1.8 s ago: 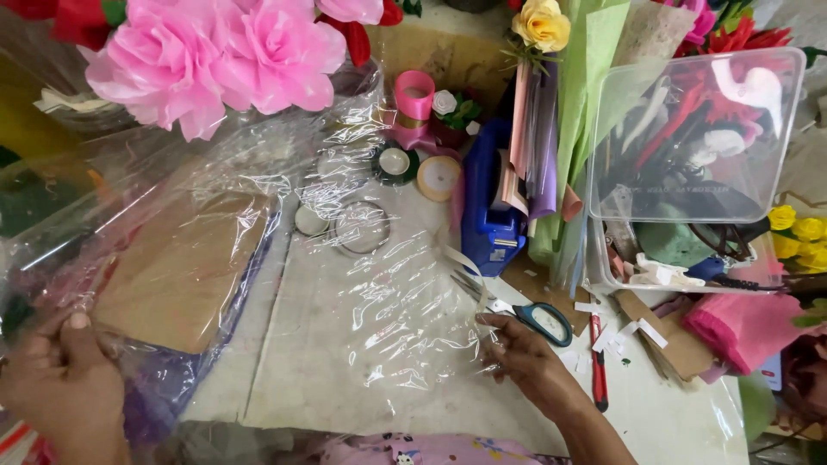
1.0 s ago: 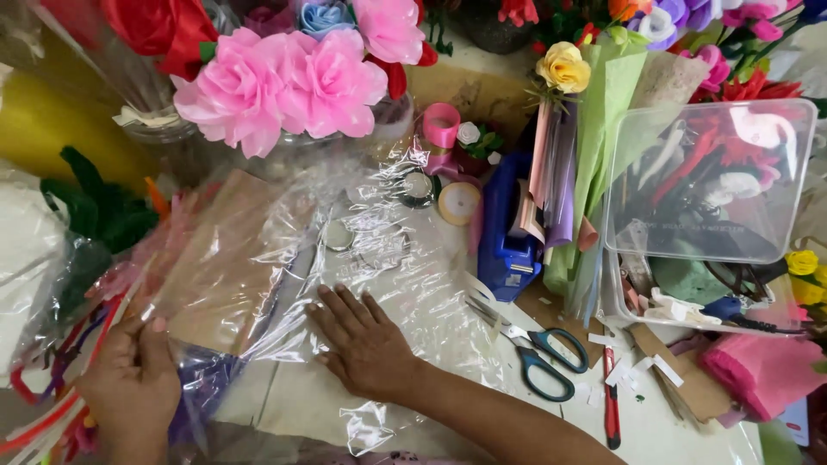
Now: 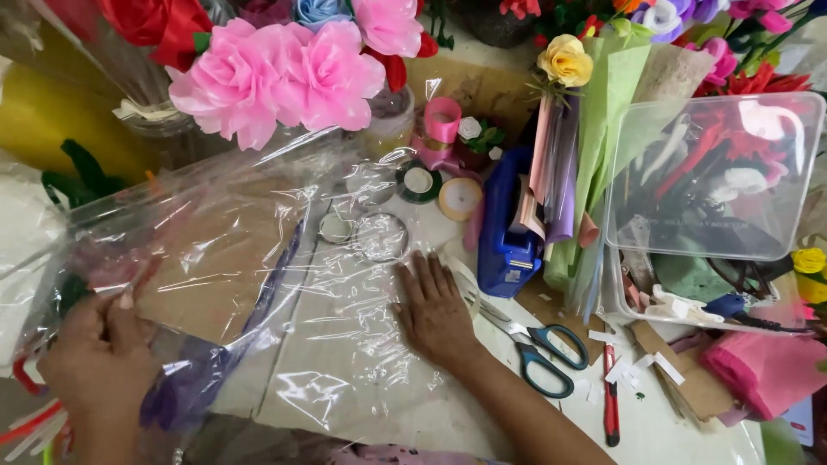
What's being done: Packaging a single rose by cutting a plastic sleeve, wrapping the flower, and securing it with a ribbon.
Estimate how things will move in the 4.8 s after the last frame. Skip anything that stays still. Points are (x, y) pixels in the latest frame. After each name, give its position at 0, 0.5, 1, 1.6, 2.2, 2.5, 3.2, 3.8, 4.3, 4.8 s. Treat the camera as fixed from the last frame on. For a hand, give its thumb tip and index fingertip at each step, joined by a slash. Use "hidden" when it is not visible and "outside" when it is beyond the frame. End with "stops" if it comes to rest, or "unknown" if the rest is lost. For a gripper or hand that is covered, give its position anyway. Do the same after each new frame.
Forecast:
clear plastic sleeve: (246, 278) (236, 287) (251, 280) (254, 275) (272, 268) (274, 265) (276, 262) (276, 262) (283, 262) (298, 261)
left hand: (118, 299)/(113, 299) (430, 354)/(431, 309) (456, 264)/(447, 252) (446, 279)/(440, 249) (438, 283)/(440, 250) (441, 288)/(440, 252) (456, 314)/(443, 251) (445, 299)/(440, 265) (451, 308)/(442, 268) (462, 346)/(443, 285)
right hand: (394, 304)/(398, 263) (398, 309)/(400, 264) (401, 313)/(401, 280) (436, 358)/(442, 316) (487, 392)/(480, 374) (501, 398)/(493, 396) (477, 347)/(471, 321) (488, 363)/(474, 325) (507, 408)/(492, 370) (580, 395)/(583, 370)

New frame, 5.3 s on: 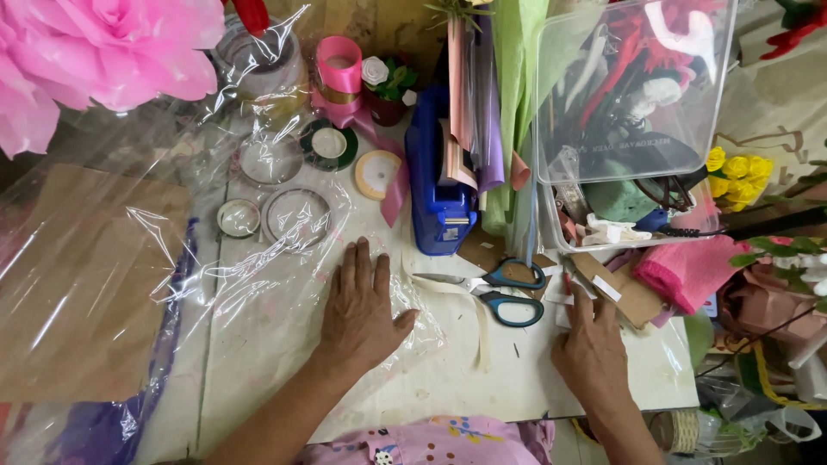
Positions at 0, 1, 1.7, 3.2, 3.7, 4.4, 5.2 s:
red utility knife: (570, 287) (517, 295) (442, 374) (495, 361) (474, 378) stops
teal-handled scissors: (485, 287) (494, 283) (530, 277) stops
left hand: (413, 311)/(381, 254) (413, 311)/(380, 253) (415, 314)/(380, 253) (422, 335)/(381, 251) stops
right hand: (572, 339)/(576, 283) (528, 308)/(548, 291) (443, 361)/(441, 332) (501, 365)/(510, 380) (481, 386)/(485, 376) (486, 382)/(488, 373) (490, 384)/(489, 373)

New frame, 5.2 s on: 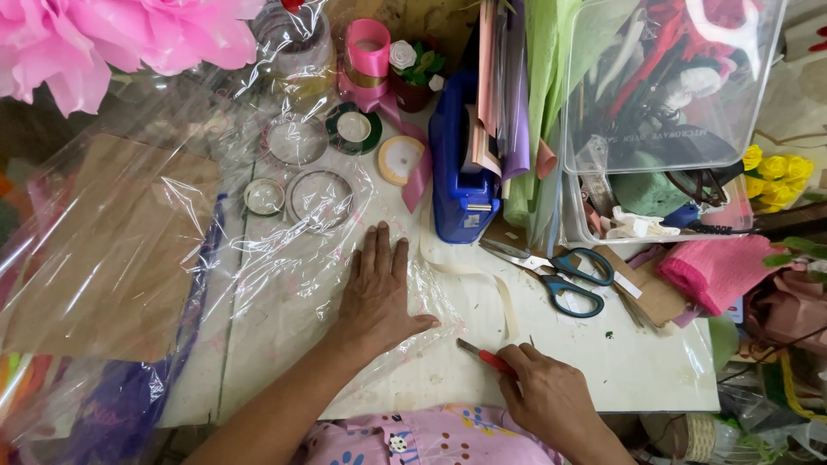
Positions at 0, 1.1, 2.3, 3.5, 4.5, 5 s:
red utility knife: (495, 362) (481, 351) (487, 343) (486, 332) (464, 305) (443, 278)
right hand: (505, 375)/(504, 364) (489, 382)/(495, 356) (501, 364)/(498, 344) (499, 347)/(496, 329) (476, 318)/(474, 303) (460, 291)/(457, 281)

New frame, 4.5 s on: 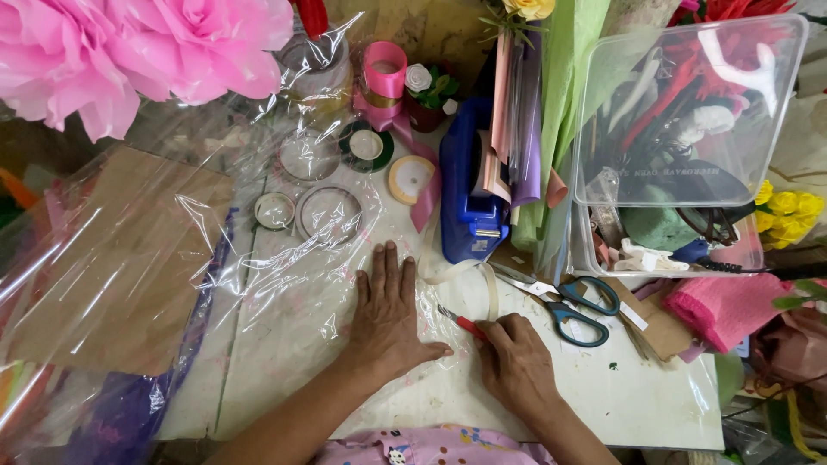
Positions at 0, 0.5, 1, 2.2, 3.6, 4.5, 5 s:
clear plastic sleeve: (226, 258) (222, 261) (224, 262) (218, 261) (206, 264) (211, 312) (214, 315)
red utility knife: (469, 327) (450, 298) (430, 271) (425, 263) (516, 314) stops
small clear plastic offcut: hidden hidden hidden hidden (437, 360) (473, 449) (460, 454)
left hand: (454, 351)/(408, 256) (453, 351)/(407, 256) (454, 350)/(408, 254) (455, 350)/(408, 256) (417, 298)/(403, 259) (413, 293)/(398, 254) (420, 317)/(398, 256)
right hand: (481, 339)/(479, 325) (466, 311)/(463, 301) (441, 279)/(440, 274) (456, 291)/(449, 270) (428, 342)/(443, 357) outside/(479, 464) (472, 350)/(467, 311)

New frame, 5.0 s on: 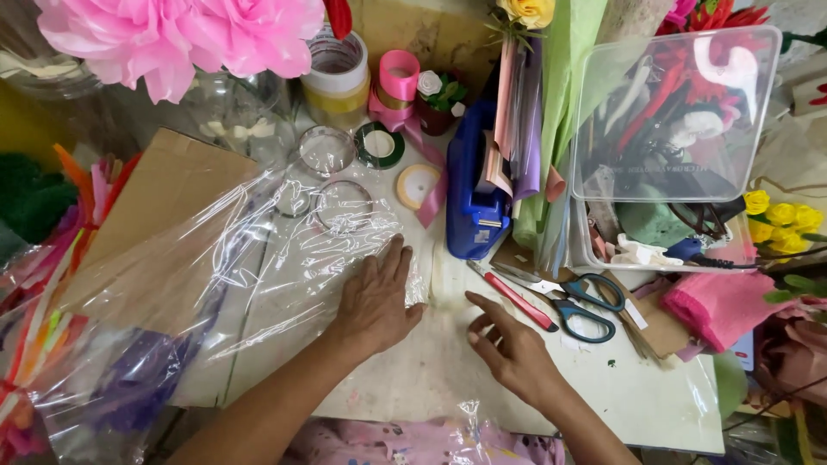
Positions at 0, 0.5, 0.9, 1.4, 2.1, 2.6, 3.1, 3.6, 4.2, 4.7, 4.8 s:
red utility knife: (517, 300) (517, 300) (505, 290) (532, 301) (463, 319) (487, 327) (481, 360) (485, 362) (503, 368) (487, 353) (485, 349)
left hand: (425, 305)/(406, 248) (418, 308)/(404, 253) (422, 311)/(404, 252) (433, 315)/(407, 249) (435, 318)/(409, 248) stops
right hand: (473, 335)/(470, 300) (547, 299)/(549, 288) (518, 310)/(523, 296) (546, 327)/(549, 323) (435, 339)/(437, 349) (456, 351)/(445, 339) (494, 359)/(443, 344) (488, 377)/(444, 349) (514, 372)/(456, 346) (506, 363)/(466, 323) (502, 360)/(474, 322)

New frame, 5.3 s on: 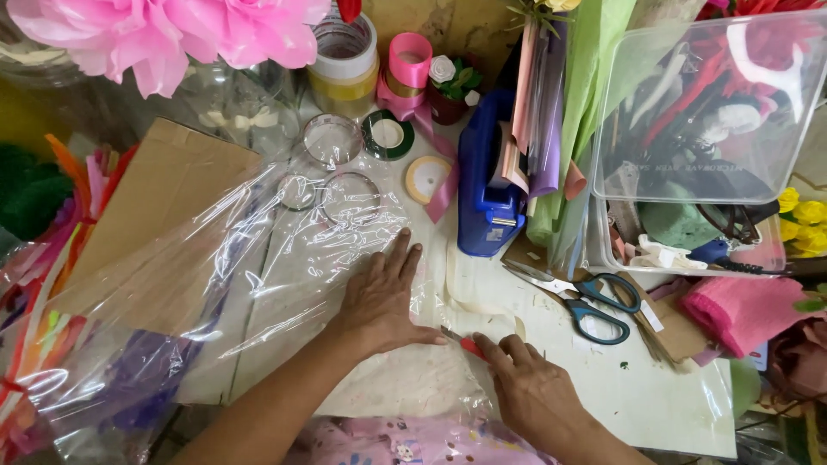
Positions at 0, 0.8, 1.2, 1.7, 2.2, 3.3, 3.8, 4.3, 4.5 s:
red utility knife: (472, 345) (468, 342) (465, 338) (462, 332) (452, 308) (422, 239) (500, 317) (461, 325) (467, 326)
left hand: (446, 345)/(416, 244) (441, 348)/(416, 244) (441, 348)/(416, 244) (442, 349)/(415, 244) (442, 349)/(416, 244) (434, 346)/(413, 249) (441, 349)/(415, 245) (425, 323)/(412, 242) (416, 286)/(410, 239)
right hand: (493, 372)/(478, 337) (488, 366)/(482, 327) (480, 387)/(474, 333) (484, 386)/(473, 328) (475, 337)/(464, 309) (441, 266)/(434, 255) (515, 333)/(499, 307) (449, 332)/(444, 336) (450, 355)/(440, 310)

